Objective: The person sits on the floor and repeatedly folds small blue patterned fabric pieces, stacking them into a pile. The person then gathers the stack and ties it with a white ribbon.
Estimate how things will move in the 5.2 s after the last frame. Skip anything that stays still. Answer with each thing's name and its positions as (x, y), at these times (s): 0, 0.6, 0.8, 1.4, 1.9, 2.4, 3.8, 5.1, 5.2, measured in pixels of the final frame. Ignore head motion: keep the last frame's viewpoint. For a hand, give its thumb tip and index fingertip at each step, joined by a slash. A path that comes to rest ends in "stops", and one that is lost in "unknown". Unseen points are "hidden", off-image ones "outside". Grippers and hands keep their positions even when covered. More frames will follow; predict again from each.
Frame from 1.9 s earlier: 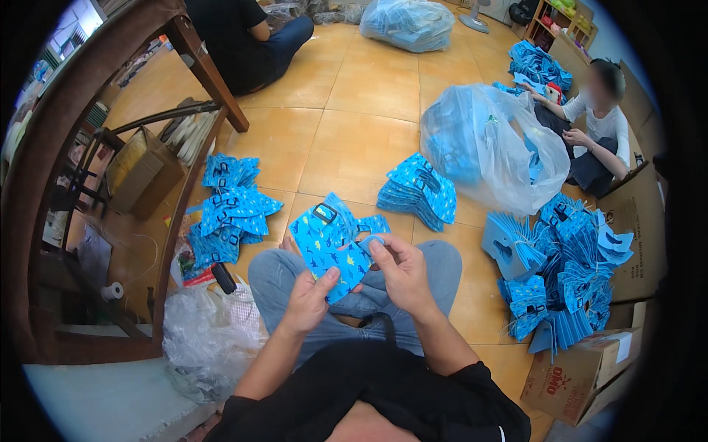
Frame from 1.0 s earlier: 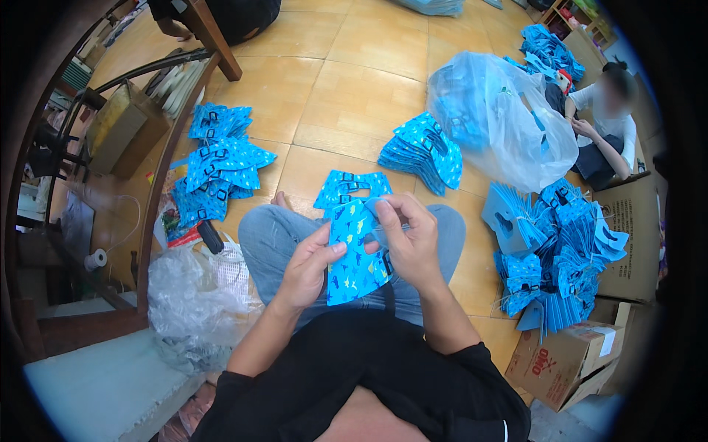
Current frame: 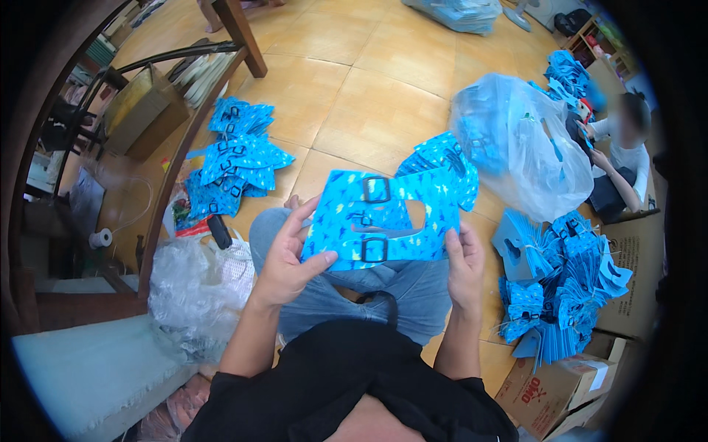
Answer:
blue patterned fabric piece with buckles: (382, 219) (379, 232) (378, 231) (370, 226) (417, 186) (465, 166) (449, 165) stops
blue patterned fabric piece with buckles: (374, 218) (374, 218) (374, 218) (374, 218) (374, 218) (374, 218) (374, 184) (369, 227) (373, 238)
left hand: (331, 255)/(323, 204) (315, 238)/(317, 224) (319, 238)/(320, 223) (294, 217)/(309, 206) (277, 204)/(281, 190) (285, 207)/(276, 204) (285, 203)/(283, 200) (347, 238)/(359, 214) (356, 246)/(372, 227)
right hand: (449, 233)/(441, 218) (435, 242)/(434, 231) (435, 240)/(435, 230) (434, 234)/(421, 226) (455, 223)/(449, 211) (490, 199)/(488, 194) (361, 209)/(364, 194) (377, 273)/(377, 251) (382, 263)/(389, 238)

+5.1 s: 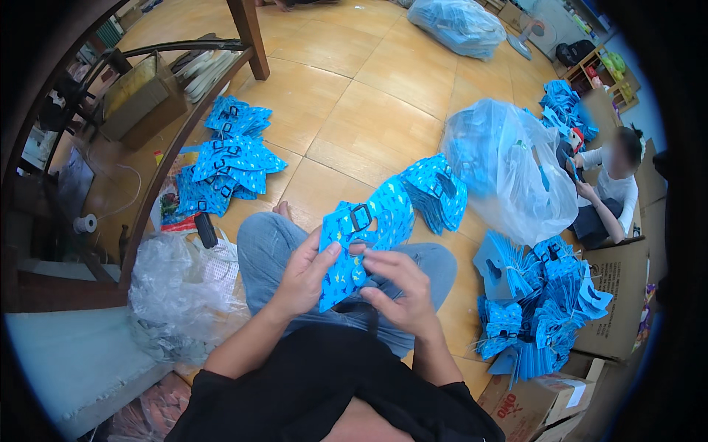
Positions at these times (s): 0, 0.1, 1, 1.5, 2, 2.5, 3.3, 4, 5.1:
blue patterned fabric piece with buckles: (363, 238) (366, 249) (373, 244) (375, 233) (372, 234) (386, 219) (451, 186) (439, 185) (439, 185)
blue patterned fabric piece with buckles: (371, 224) (371, 224) (371, 224) (371, 224) (371, 224) (371, 224) (371, 224) (372, 211) (409, 224)
left hand: (338, 247)/(351, 225) (346, 255)/(363, 238) (315, 241)/(324, 230) (309, 238)/(311, 217) (297, 221)/(313, 211) (307, 227)/(313, 211) (282, 208)/(273, 204) (285, 205)/(279, 204) (317, 231)/(323, 216)
right hand: (364, 283)/(367, 262) (370, 274)/(379, 250) (418, 261)/(420, 253) (429, 254)/(435, 235) (435, 249)/(423, 231) (435, 248)/(437, 228) (476, 215)/(478, 206) (380, 220)/(391, 213) (443, 235)/(439, 224)

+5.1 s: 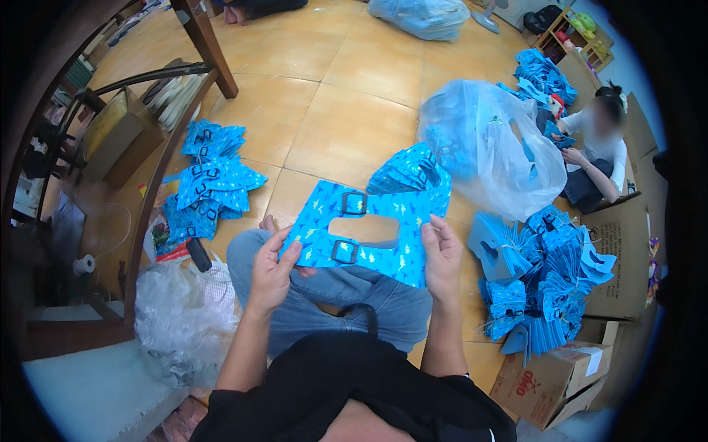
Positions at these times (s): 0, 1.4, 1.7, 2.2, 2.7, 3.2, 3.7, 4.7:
blue patterned fabric piece with buckles: (363, 231) (325, 254) (361, 273) (362, 249) (354, 232) (351, 237) (418, 194) (421, 178)
left hand: (297, 242)/(303, 226) (319, 268)/(319, 237) (330, 270)/(354, 261) (310, 266)/(320, 253) (288, 248)/(293, 226) (285, 241)/(293, 234) (267, 234)/(256, 218) (216, 199)/(217, 198)
right hand: (425, 227)/(420, 216) (350, 287)/(350, 259) (359, 264)/(364, 255) (408, 251)/(407, 239) (419, 242)/(418, 225) (409, 248)/(396, 234) (452, 223)/(454, 207) (443, 233)/(449, 223)

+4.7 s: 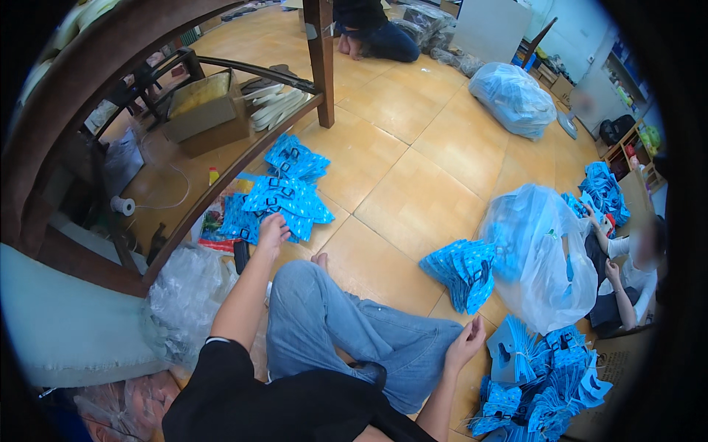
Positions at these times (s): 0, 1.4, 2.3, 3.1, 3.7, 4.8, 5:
blue patterned fabric piece with buckles: (282, 208) (370, 316) (362, 329) (345, 307) (410, 296) (398, 314) (396, 314)
left hand: (281, 216)/(281, 215) (350, 323)/(372, 301) (369, 355)/(382, 330) (338, 315)/(359, 295) (330, 296)/(337, 266) (340, 301)/(348, 289) (339, 304)/(349, 296)
right hand: (471, 325)/(480, 318) (401, 353)/(410, 325) (401, 347)/(414, 332) (432, 337)/(435, 316) (456, 335)/(451, 320) (431, 339)/(434, 328) (429, 337)/(434, 328)

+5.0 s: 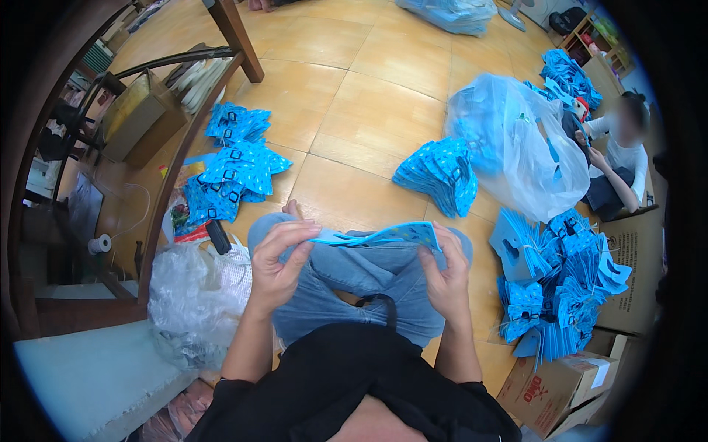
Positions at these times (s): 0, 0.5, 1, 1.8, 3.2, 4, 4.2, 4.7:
blue patterned fabric piece with buckles: (374, 235) (376, 223) (355, 209) (303, 189) (338, 239) (358, 231) (358, 216) (434, 203)
left hand: (310, 244)/(315, 232) (318, 244)/(322, 227) (301, 238)/(304, 221) (247, 236)/(246, 216) (263, 244)/(271, 223) (315, 246)/(319, 221) (325, 238)/(324, 221) (408, 250)/(413, 236)
right hand: (420, 250)/(423, 239) (431, 240)/(434, 223) (429, 240)/(422, 234) (374, 231)/(373, 233) (421, 215)/(420, 190) (410, 247)/(423, 221) (389, 254)/(407, 231) (423, 237)/(435, 214)

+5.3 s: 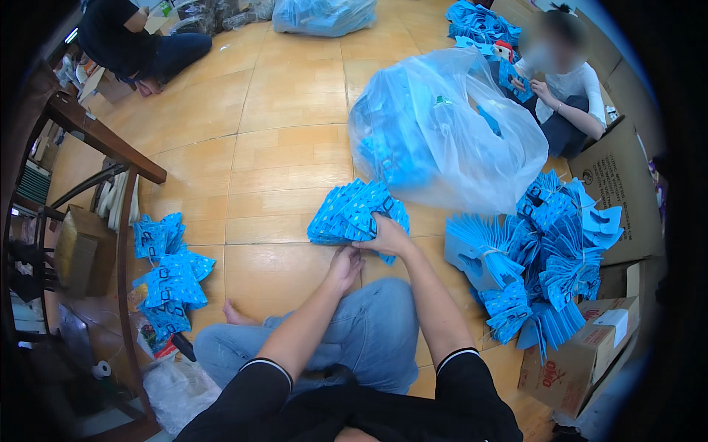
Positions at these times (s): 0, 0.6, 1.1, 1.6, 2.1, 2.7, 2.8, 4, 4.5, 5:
stack of blue fabric pieces: (357, 219) (301, 244) (292, 333) (308, 317) (308, 320) (299, 336) (303, 342) (303, 350) (296, 350) (296, 349)
white ribbon: hidden hidden hidden (213, 368) (212, 368) (292, 390) (290, 391) (276, 381) (354, 385) (353, 376)
left hand: (353, 246)/(356, 243) (299, 261)/(293, 254) (290, 360)/(272, 335) (219, 369)/(216, 366) (208, 370)/(211, 370) (290, 349)/(297, 348) (296, 344)/(301, 342) (274, 387)/(277, 378) (337, 384)/(334, 381) (330, 376)/(326, 374)
right hand: (355, 244)/(365, 212) (314, 245)/(314, 238) (323, 321)/(314, 316) (333, 314)/(327, 310) (332, 319)/(326, 313) (328, 339)/(317, 327) (335, 347)/(320, 333) (326, 352)/(321, 338) (330, 341)/(322, 344) (331, 340)/(320, 352)

